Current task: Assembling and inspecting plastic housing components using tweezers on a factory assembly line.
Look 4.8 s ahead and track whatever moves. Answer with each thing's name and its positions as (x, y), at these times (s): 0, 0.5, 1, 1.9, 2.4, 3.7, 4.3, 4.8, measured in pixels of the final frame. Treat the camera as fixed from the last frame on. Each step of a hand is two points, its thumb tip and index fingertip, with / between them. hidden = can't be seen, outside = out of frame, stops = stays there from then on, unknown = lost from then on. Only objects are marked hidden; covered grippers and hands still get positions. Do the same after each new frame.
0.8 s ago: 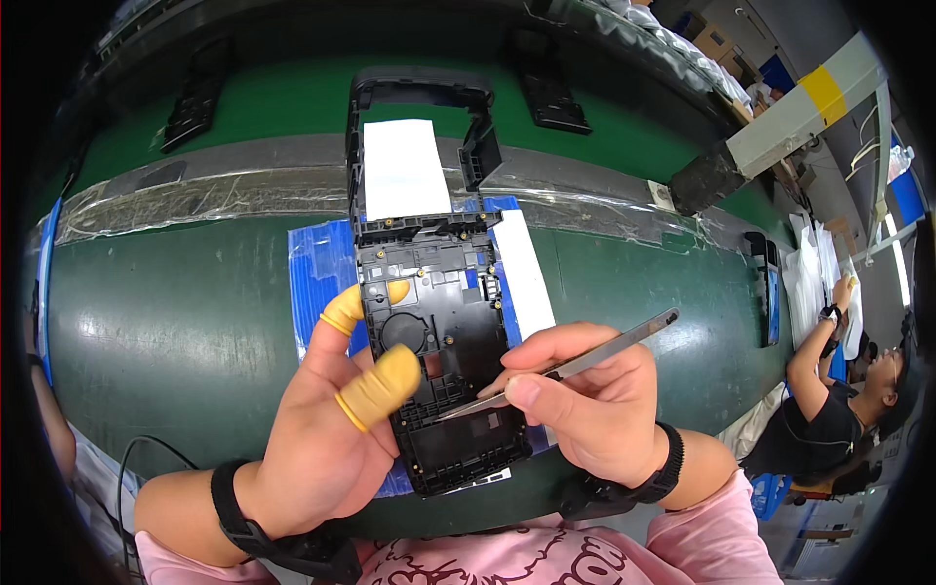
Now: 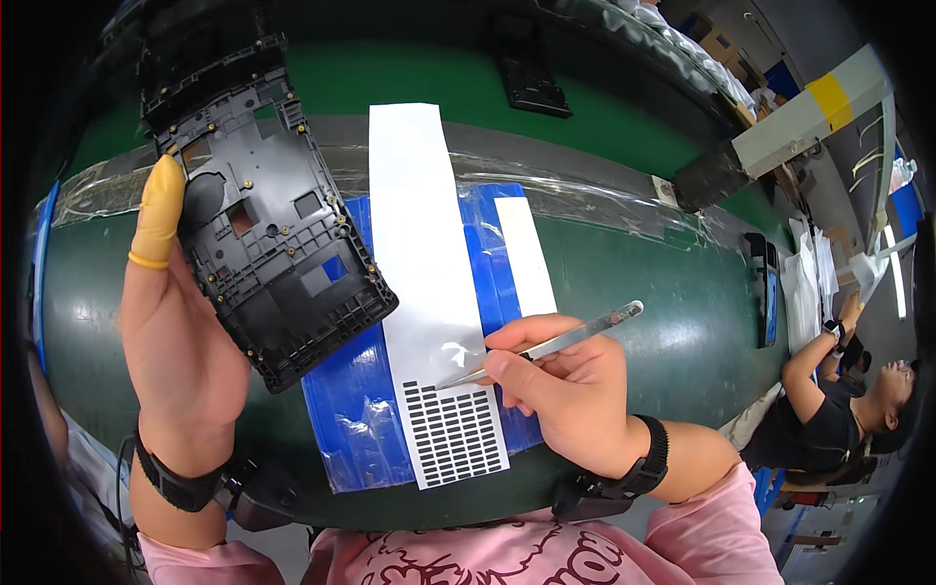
black plastic housing: (256, 205) (345, 232) (455, 316) (453, 317) (420, 222) hidden (268, 49) (268, 49)
black plastic housing: (531, 76) (531, 76) (531, 76) (531, 76) (531, 76) (323, 234) (324, 231) (431, 294)
metal tweezers: (544, 348) (586, 361) (584, 359) (576, 362) (693, 287) (559, 357) (562, 354) (567, 369)
left hand: (161, 189)/(221, 146) (267, 207)/(340, 183) (401, 325)/(427, 275) (397, 333)/(425, 279) (395, 283)/(377, 168) (223, 247)/(252, 187) (223, 229)/(284, 199) (366, 323)/(394, 286)
right hand: (495, 366)/(490, 341) (554, 371)/(544, 341) (557, 376)/(549, 333) (543, 382)/(535, 344) (699, 284)/(685, 258) (512, 373)/(506, 353) (516, 370)/(506, 352) (540, 387)/(530, 348)

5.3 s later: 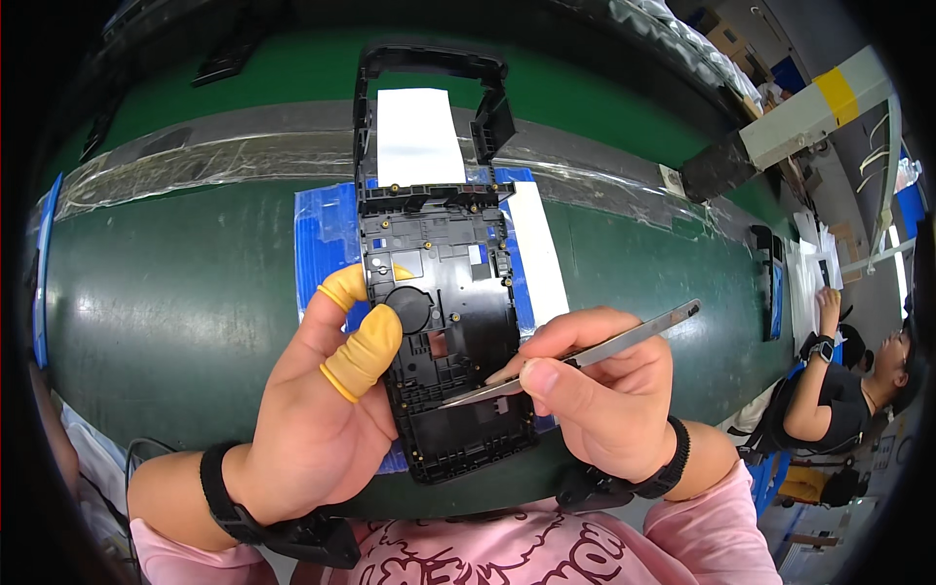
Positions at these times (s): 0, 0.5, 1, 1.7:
black plastic housing: (443, 278) (447, 258) (328, 219) (304, 209)
metal tweezers: (573, 360) (569, 349) (578, 311) (531, 321)
left hand: (379, 311)/(405, 268) (430, 392)/(390, 257) (248, 255)/(277, 201) (249, 245)/(299, 210)
right hand: (537, 376)/(530, 345) (506, 370)/(503, 345) (537, 316)/(531, 300) (478, 340)/(470, 327)

